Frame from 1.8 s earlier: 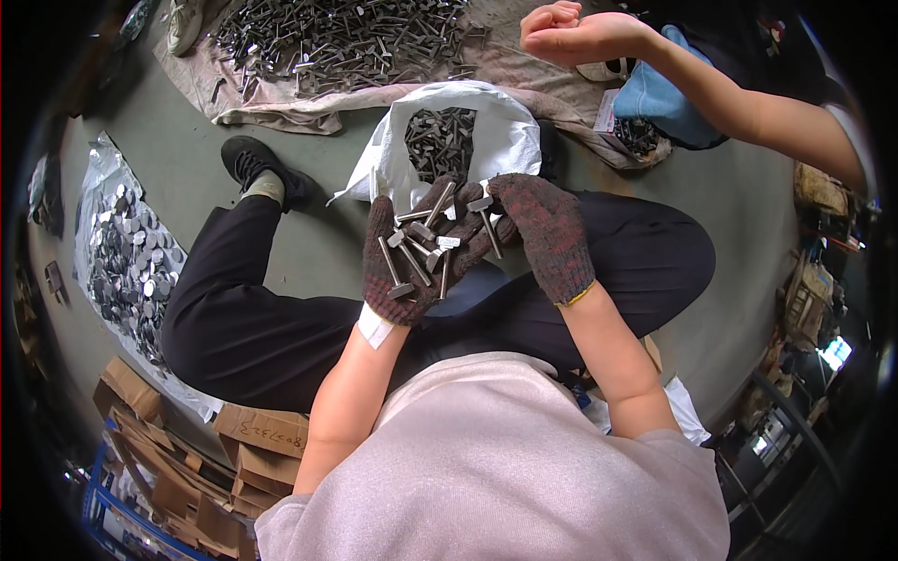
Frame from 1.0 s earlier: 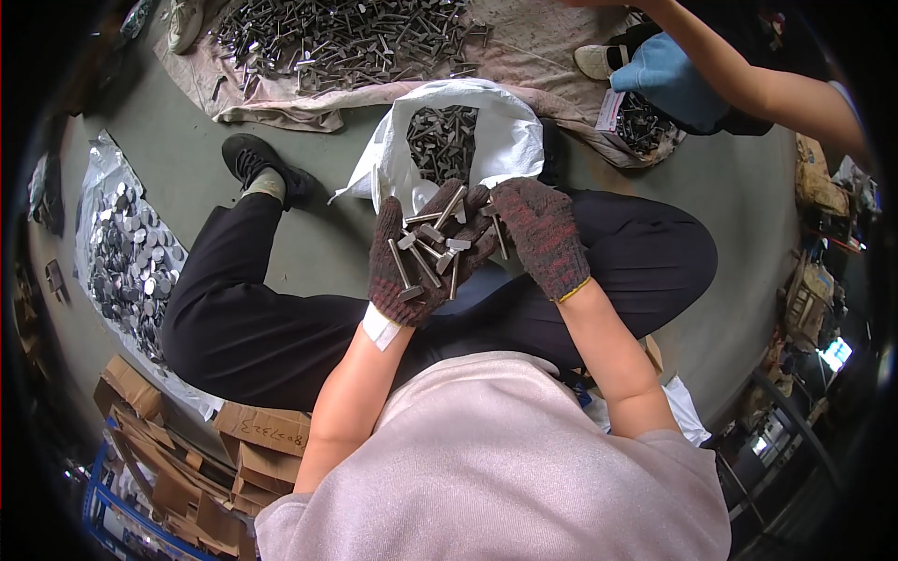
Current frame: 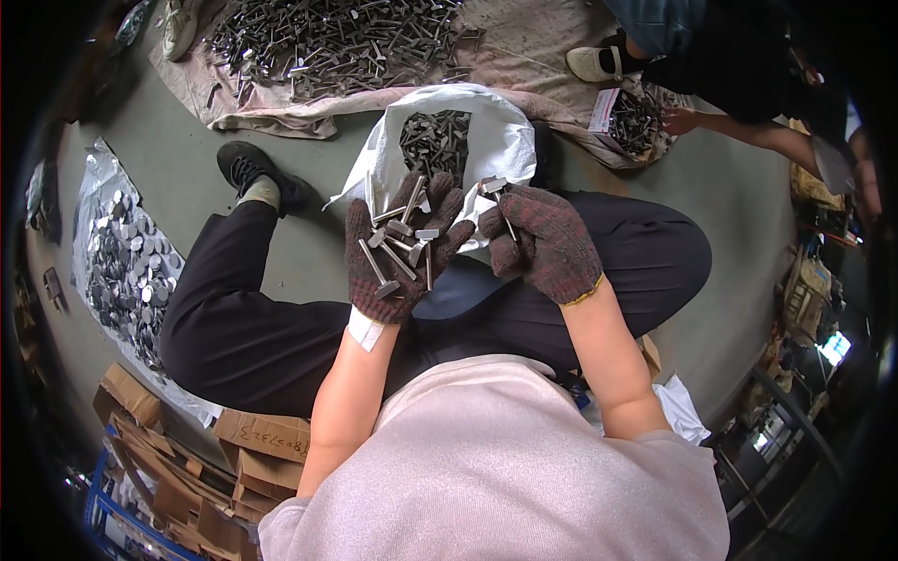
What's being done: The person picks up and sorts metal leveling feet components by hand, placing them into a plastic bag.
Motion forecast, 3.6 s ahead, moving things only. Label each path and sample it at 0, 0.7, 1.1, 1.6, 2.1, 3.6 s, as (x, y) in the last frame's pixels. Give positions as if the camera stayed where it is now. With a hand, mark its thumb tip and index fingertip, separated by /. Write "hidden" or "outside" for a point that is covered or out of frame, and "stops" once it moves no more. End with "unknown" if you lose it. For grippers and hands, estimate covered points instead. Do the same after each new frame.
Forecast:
handful of metal leveling feet: (398, 243) (409, 261) (403, 258) (406, 257) (413, 252) (410, 240)
left hand: (350, 200)/(418, 172) (358, 203)/(441, 177) (356, 208)/(427, 178) (358, 213)/(425, 185) (353, 219)/(413, 187) (356, 205)/(419, 171)
right hand: (513, 201)/(489, 202) (444, 202)/(441, 173) (454, 238)/(453, 215) (436, 267)/(428, 245) (447, 234)/(431, 203) (486, 189)/(476, 169)

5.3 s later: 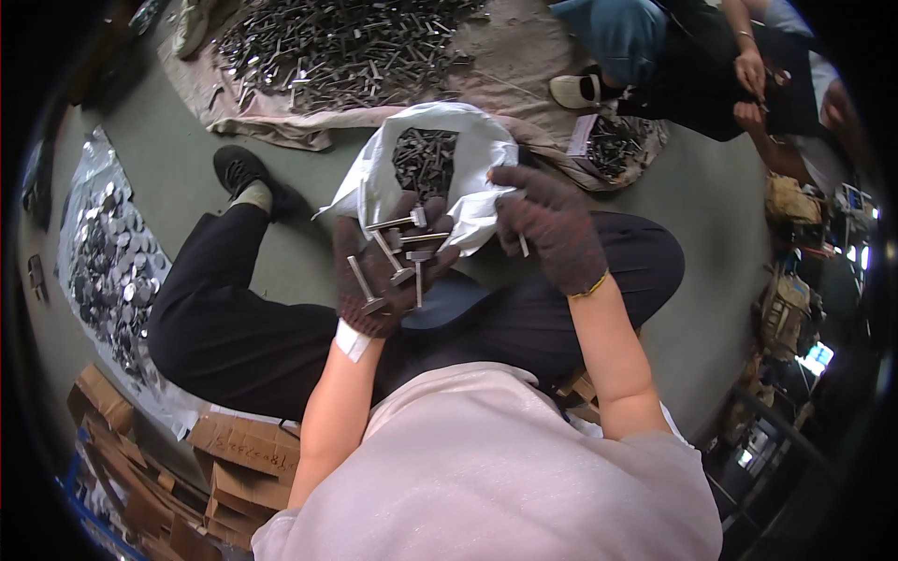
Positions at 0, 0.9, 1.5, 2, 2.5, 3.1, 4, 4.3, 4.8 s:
handful of metal leveling feet: (398, 255) (402, 250) (408, 244) (415, 242) (419, 244) (403, 255) (432, 214) stops
metal leveling foot: (521, 236) (511, 253) (505, 244) hidden hidden hidden hidden hidden hidden
left hand: (339, 216)/(415, 192) (345, 208)/(420, 189) (351, 205)/(426, 185) (370, 200)/(442, 183) (360, 200)/(441, 181) (337, 214)/(422, 186) (326, 209)/(347, 194) (361, 227)/(378, 217) (427, 268)/(432, 271)
right hand: (505, 203)/(492, 182) (504, 257)/(490, 231) (505, 244)/(492, 223) (625, 195)/(625, 195) (549, 200)/(549, 180) (485, 210)/(486, 179) (506, 172)/(421, 159) (512, 173)/(428, 167) (508, 175)/(432, 170)

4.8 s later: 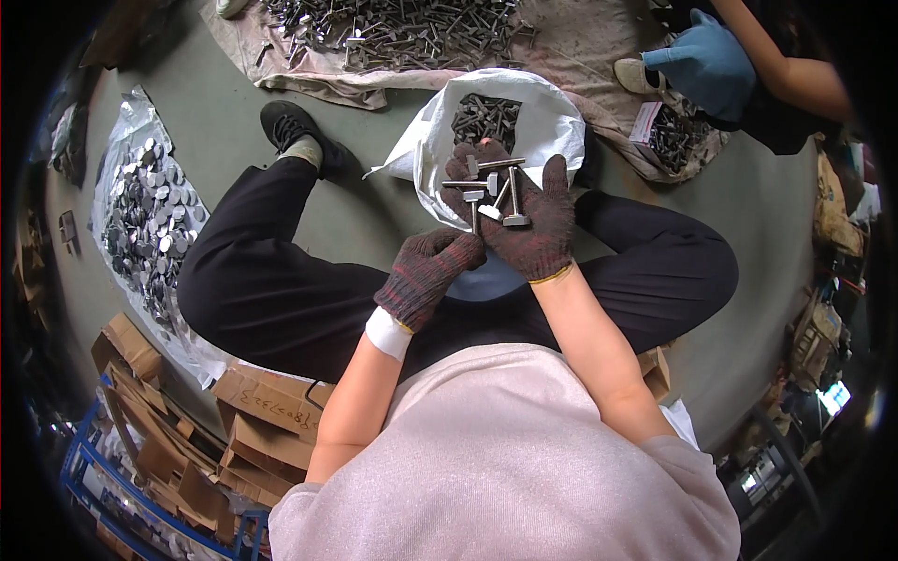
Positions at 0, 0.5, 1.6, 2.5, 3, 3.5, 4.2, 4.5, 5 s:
metal leveling foot: (474, 209) (472, 213) hidden (502, 206) (492, 197) (479, 194) (476, 212) (500, 212) (493, 230)
left hand: (476, 243)/(480, 246) (481, 248)/(482, 251) (489, 225)/(486, 206) (492, 219)/(493, 198) (479, 202)/(486, 194) (462, 172)/(472, 189) (484, 219)/(469, 187) (478, 228)/(494, 183) (481, 216)/(492, 219)
right hand: (567, 154)/(487, 141) (562, 157)/(482, 147) (563, 159)/(484, 148) (513, 178)/(505, 186) (502, 195)/(494, 188) (492, 206)/(495, 205) (501, 220)/(494, 225) (528, 223)/(524, 213) (504, 242)/(509, 239)

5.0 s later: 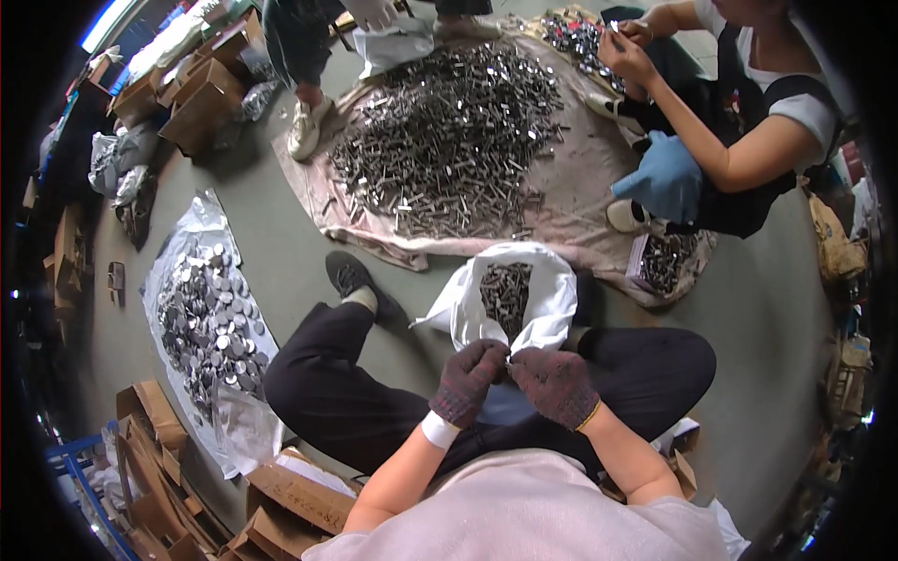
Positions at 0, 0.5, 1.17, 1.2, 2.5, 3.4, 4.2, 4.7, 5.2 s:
white plastic bag of parts: (508, 297) (508, 297) (508, 297) (508, 297) (508, 297) (509, 300) (498, 272) stops
left hand: (498, 352)/(507, 354) (506, 352)/(517, 349) (506, 352)/(514, 353) (506, 355)/(515, 354) (505, 335)/(515, 339) (455, 253)/(462, 257) (441, 218)/(409, 194) (446, 217)/(433, 192) (450, 227)/(439, 198)
right hand: (516, 370)/(520, 368) (522, 366)/(517, 367) (519, 365)/(522, 368) (520, 365)/(522, 369) (525, 365)/(524, 354) (552, 308)/(551, 296) (575, 285)/(569, 259) (575, 290)/(570, 263) (575, 293)/(571, 270)

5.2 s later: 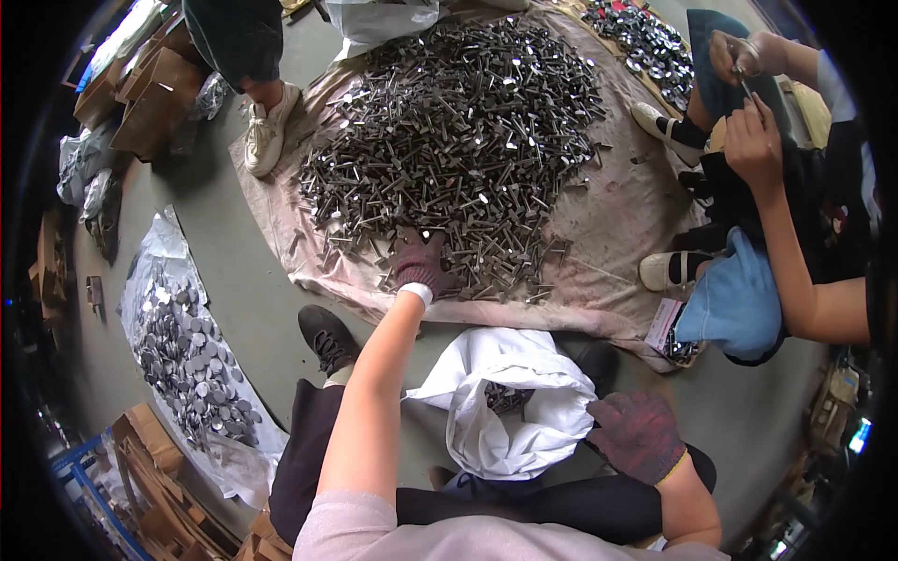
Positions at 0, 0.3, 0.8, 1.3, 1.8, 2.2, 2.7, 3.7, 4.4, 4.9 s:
white plastic bag of parts: (512, 401) (515, 403) (511, 407) (523, 416) (532, 424) (535, 427) (522, 433) (524, 483) (504, 509) (504, 509)
handful of metal leveling feet: hidden hidden hidden (403, 221) (412, 217) (428, 215) (439, 221) (469, 370) (490, 503) (487, 515)
left hand: (450, 283)/(437, 242) (448, 279)/(444, 249) (423, 260)/(412, 238) (380, 199)/(393, 197) (398, 192)/(407, 192) (414, 201)/(416, 172) (432, 187)/(444, 190) (451, 311)/(466, 306) (476, 484)/(496, 466) (446, 492)/(496, 471)
right hand: (592, 439)/(594, 411) (596, 437)/(598, 409) (590, 440)/(593, 412) (580, 443)/(584, 412) (577, 444)/(583, 423) (571, 450)/(579, 427) (572, 456)/(575, 428) (562, 439)/(568, 395) (561, 493)/(551, 475) (523, 513)/(525, 514)

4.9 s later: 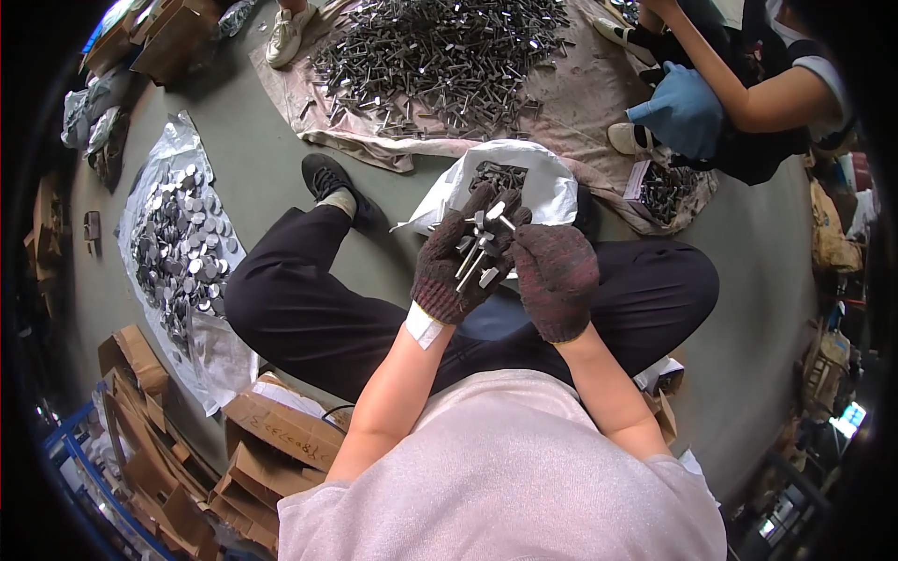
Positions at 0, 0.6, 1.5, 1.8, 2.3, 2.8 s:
handful of metal leveling feet: (481, 247) (470, 248) (488, 260) (492, 263) (490, 267) (480, 258)
left hand: (438, 211)/(486, 182) (402, 205)/(497, 185) (434, 206)/(509, 190) (434, 206)/(509, 196) (438, 210)/(516, 204) (426, 210)/(504, 194)
right hand: (520, 245)/(522, 234) (491, 258)/(506, 237) (525, 243)/(531, 225) (539, 223)/(536, 205) (529, 229)/(525, 208) (551, 238)/(554, 222)

